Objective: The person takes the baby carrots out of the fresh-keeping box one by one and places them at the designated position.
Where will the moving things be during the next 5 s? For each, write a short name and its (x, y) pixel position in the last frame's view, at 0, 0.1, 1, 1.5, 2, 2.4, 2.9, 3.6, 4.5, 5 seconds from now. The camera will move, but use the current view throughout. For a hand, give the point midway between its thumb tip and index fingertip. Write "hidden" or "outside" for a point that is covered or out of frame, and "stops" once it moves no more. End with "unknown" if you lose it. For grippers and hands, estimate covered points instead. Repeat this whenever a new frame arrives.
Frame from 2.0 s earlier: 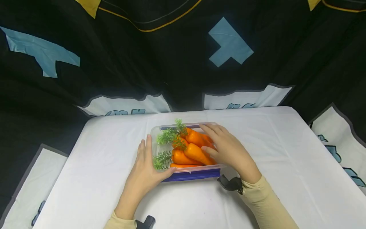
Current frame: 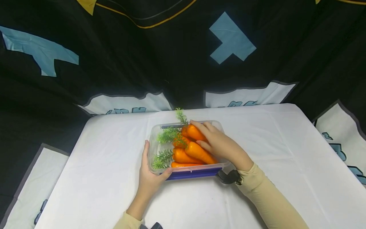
orange toy carrot: (198, 135) (198, 133) (236, 117) (237, 123) (237, 125) (235, 125) (233, 125) (230, 125) (229, 126) (233, 126)
right hand: (189, 132) (189, 129) (229, 110) (232, 116) (232, 117) (229, 118) (227, 118) (224, 119) (223, 120) (226, 117)

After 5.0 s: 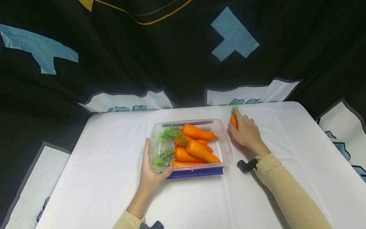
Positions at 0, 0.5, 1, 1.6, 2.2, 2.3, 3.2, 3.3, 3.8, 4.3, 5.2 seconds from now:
orange toy carrot: (198, 133) (198, 133) (198, 133) (198, 133) (193, 133) (193, 133) (196, 130) (197, 130) (216, 121) (246, 117) (255, 123)
right hand: (227, 116) (211, 111) (190, 126) (186, 131) (186, 131) (186, 132) (188, 128) (190, 126) (209, 117) (240, 111) (251, 117)

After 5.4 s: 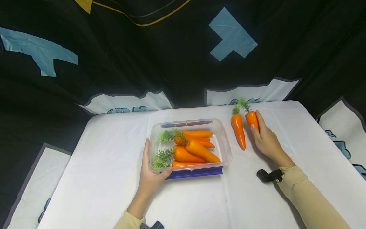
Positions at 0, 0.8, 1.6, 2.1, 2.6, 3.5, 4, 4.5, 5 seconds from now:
orange toy carrot: (253, 123) (252, 124) (250, 125) (250, 125) (253, 126) (254, 131) stops
right hand: (249, 118) (248, 118) (246, 119) (245, 120) (246, 117) (211, 121) (191, 134) (186, 140) (184, 144)

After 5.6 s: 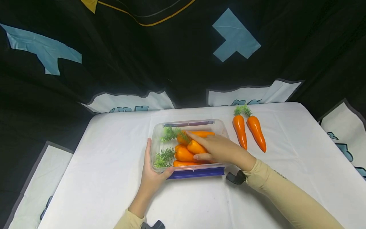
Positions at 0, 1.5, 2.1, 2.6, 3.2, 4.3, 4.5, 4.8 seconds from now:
light orange toy carrot: (199, 149) (223, 129) (263, 121) (280, 126) (278, 127) (270, 127) (270, 127) (268, 129)
right hand: (185, 145) (214, 119) (255, 108) (272, 112) (271, 114) (262, 116) (260, 116) (259, 117)

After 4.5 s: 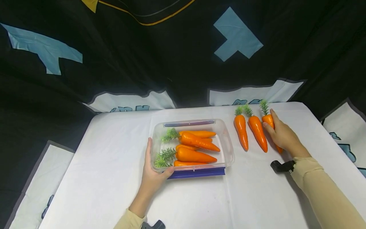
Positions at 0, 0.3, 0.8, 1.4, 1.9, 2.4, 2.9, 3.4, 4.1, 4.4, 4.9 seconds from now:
dark orange toy carrot: (198, 142) (198, 142) (198, 142) (198, 142) (198, 142) (198, 142) (198, 142) (198, 142) (191, 141) (191, 141) (191, 137)
right hand: (262, 116) (260, 117) (261, 116) (249, 109) (216, 118) (192, 129) (187, 137) (186, 138) (184, 140) (184, 140) (185, 135)

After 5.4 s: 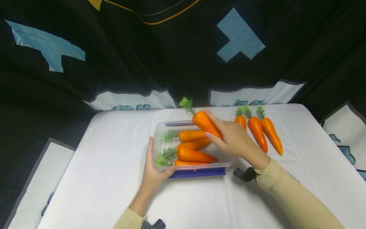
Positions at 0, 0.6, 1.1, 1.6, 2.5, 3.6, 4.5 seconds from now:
dark orange toy carrot: (208, 125) (258, 118) (289, 122) (292, 128) (286, 128) (282, 130) (284, 136)
right hand: (201, 122) (253, 114) (284, 118) (287, 124) (280, 125) (277, 125) (274, 107)

